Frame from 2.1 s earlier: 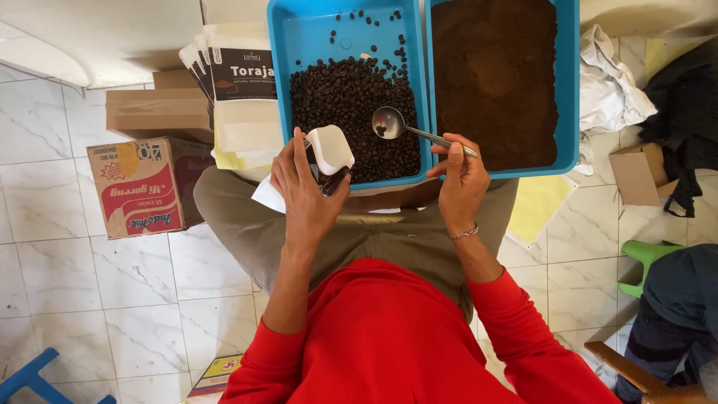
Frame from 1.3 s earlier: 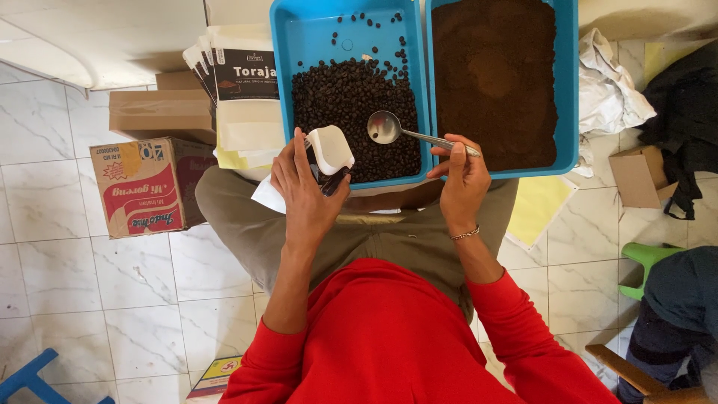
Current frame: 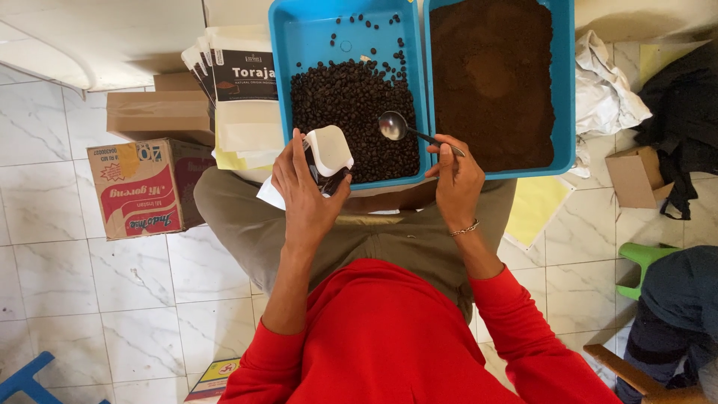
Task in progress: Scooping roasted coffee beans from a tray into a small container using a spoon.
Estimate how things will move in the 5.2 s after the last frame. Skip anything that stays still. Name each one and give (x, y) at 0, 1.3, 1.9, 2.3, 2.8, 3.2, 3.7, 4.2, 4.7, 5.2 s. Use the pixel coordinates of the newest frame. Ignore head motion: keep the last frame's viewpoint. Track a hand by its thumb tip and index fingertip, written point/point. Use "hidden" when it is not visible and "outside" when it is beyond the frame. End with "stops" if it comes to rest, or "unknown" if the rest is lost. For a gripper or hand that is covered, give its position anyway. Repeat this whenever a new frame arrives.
metal spoon: (406, 129) (406, 128) (405, 129) (401, 125) (389, 121) (412, 126) (415, 120) (408, 139) stops
white coffee pouch with dark label: (328, 157) (328, 157) (328, 157) (333, 157) (332, 155) (319, 188) (293, 163) (303, 166) (299, 174) (296, 167)
left hand: (348, 177)/(296, 131) (347, 176)/(298, 132) (346, 175)/(297, 131) (348, 177)/(304, 129) (351, 175)/(300, 129) (356, 187)/(278, 166) (328, 173)/(249, 146) (341, 177)/(261, 147) (337, 183)/(256, 155) (336, 178)/(255, 149)
right hand: (449, 145)/(437, 139) (465, 140)/(449, 133) (463, 140)/(448, 133) (481, 141)/(460, 133) (469, 157)/(450, 143) (468, 148)/(455, 138) (455, 148)/(445, 137) (441, 163)/(431, 154) (455, 161)/(446, 151) (453, 160)/(445, 150)

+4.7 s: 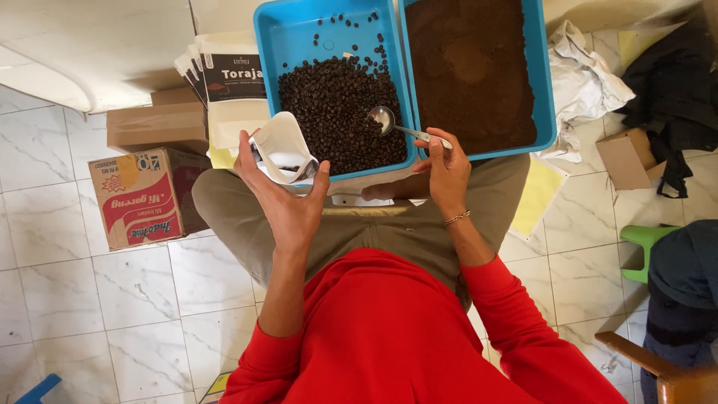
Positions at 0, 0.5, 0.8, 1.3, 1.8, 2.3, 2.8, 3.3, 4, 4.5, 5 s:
white coffee pouch with dark label: (284, 151) (281, 147) (284, 145) (284, 156) (281, 175) (289, 173) (289, 169) (294, 186) (294, 175) (267, 159) (280, 144)
left hand: (322, 161)/(241, 133) (321, 158)/(240, 129) (322, 154)/(244, 128) (319, 157)/(236, 140) (317, 174)/(232, 160) (323, 176)/(244, 158) (326, 173)/(246, 153) (330, 192)/(251, 172) (327, 180)/(255, 161) (302, 158)/(225, 146) (313, 147)/(236, 127)
right hand: (437, 139)/(428, 131) (434, 138)/(427, 130) (435, 140)/(429, 132) (429, 145)/(423, 137) (428, 147)/(424, 137) (426, 145)/(419, 136) (431, 147)/(425, 136) (426, 150)/(418, 139) (430, 142)/(419, 134) (441, 141)/(422, 136) (438, 142)/(420, 138)

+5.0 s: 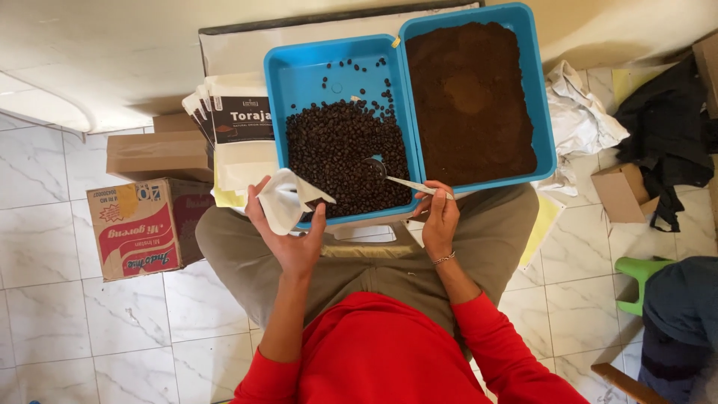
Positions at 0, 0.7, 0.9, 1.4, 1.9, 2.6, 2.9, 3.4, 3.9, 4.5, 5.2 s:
metal spoon: (388, 177) (388, 177) (389, 178) (393, 168) (391, 171) (388, 174) (386, 178) (388, 179) (386, 172) (391, 170) (399, 151)
white coffee pouch with dark label: (288, 200) (316, 173) (313, 184) (298, 190) (285, 194) (285, 194) (283, 196) (282, 197) (279, 198) (284, 196) (336, 181)
left hand: (320, 201)/(245, 186) (346, 182)/(281, 151) (345, 190)/(273, 163) (334, 193)/(254, 175) (323, 193)/(238, 183) (322, 192)/(239, 182) (321, 194)/(236, 183) (318, 195)/(236, 186) (315, 197)/(232, 188) (321, 195)/(243, 182) (344, 201)/(315, 155)
right hand: (443, 191)/(425, 185) (435, 190)/(421, 185) (436, 190)/(422, 186) (444, 191)/(431, 185) (446, 190)/(433, 185) (438, 188)/(424, 186) (444, 185)/(429, 182) (447, 185)/(431, 183) (441, 184)/(427, 180) (448, 186)/(434, 180) (478, 174)/(458, 165)

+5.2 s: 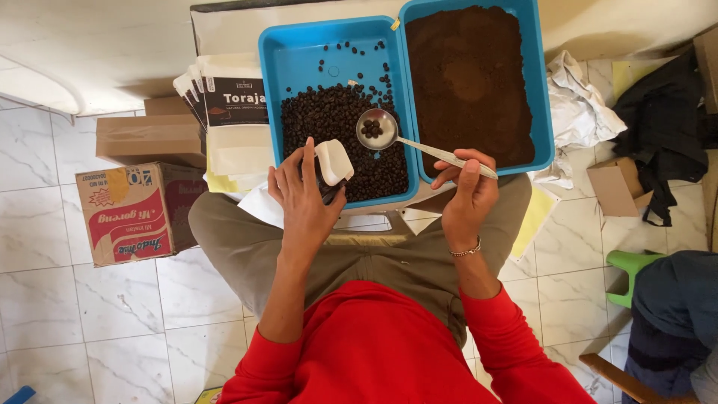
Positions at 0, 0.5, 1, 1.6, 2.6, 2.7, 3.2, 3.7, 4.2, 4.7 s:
metal spoon: (397, 138) (390, 150) (393, 155) (392, 154) (393, 152) (391, 154) (391, 156) (393, 154) (370, 152) (400, 164)
white coffee pouch with dark label: (332, 168) (320, 169) (318, 169) (313, 168) (313, 169) (312, 169) (312, 168) (314, 168) (328, 171) (314, 169)
left hand: (340, 190)/(311, 141) (331, 189)/(295, 143) (329, 188)/(291, 144) (328, 189)/(286, 143) (329, 189)/(286, 144) (329, 189)/(285, 144) (328, 188)/(284, 143) (329, 189)/(288, 144) (339, 191)/(304, 144) (330, 190)/(288, 145)
right hand: (477, 163)/(457, 154) (451, 162)/(435, 159) (450, 164)/(434, 164) (453, 161)/(436, 161) (444, 163)/(428, 162) (445, 163)/(431, 162) (447, 163)/(431, 162) (450, 164)/(434, 161) (436, 184)/(418, 180) (446, 172)/(433, 170)

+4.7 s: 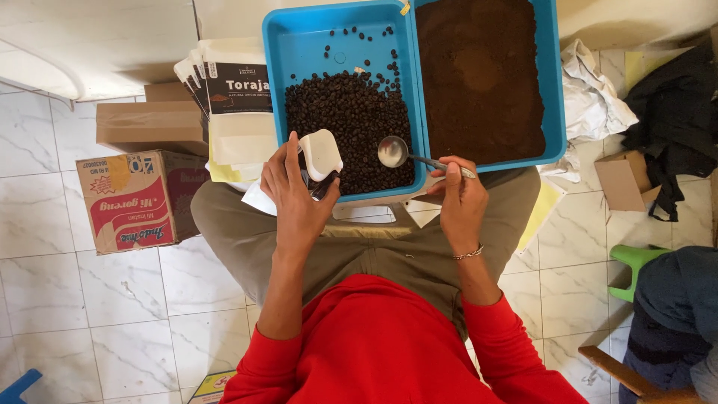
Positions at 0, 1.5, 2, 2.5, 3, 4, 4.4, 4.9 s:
metal spoon: (408, 156) (391, 143) (402, 148) (394, 150) (402, 148) (398, 148) (393, 148) (406, 143)
left hand: (335, 182)/(293, 135) (339, 187)/(311, 134) (335, 182)/(302, 132) (334, 181)/(300, 134) (334, 183)/(302, 135) (336, 184)/(304, 134) (335, 183)/(303, 134) (336, 186)/(310, 135)
right hand: (455, 166)/(442, 163) (454, 164)/(436, 160) (446, 156)/(434, 156) (436, 158)/(421, 157) (450, 157)/(434, 156) (439, 154)/(425, 154) (440, 152)/(426, 153) (459, 151)/(443, 149)

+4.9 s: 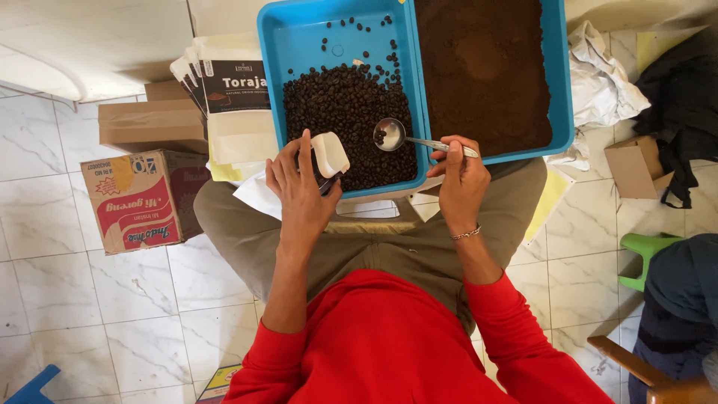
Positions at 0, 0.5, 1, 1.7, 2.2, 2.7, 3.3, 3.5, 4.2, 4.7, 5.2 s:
metal spoon: (405, 138) (375, 146) (409, 140) (394, 141) (389, 136) (407, 129) (391, 138) (389, 139) (369, 143) (403, 133) (380, 143)
right hand: (459, 145)/(443, 143) (442, 159)/(424, 158) (455, 146)/(442, 145) (440, 146)/(426, 146) (458, 149)/(438, 147) (460, 140)/(444, 137) (431, 142)/(416, 140) (435, 141)/(420, 142) (435, 156)/(414, 154) (455, 140)/(439, 139) (422, 144)/(407, 144)

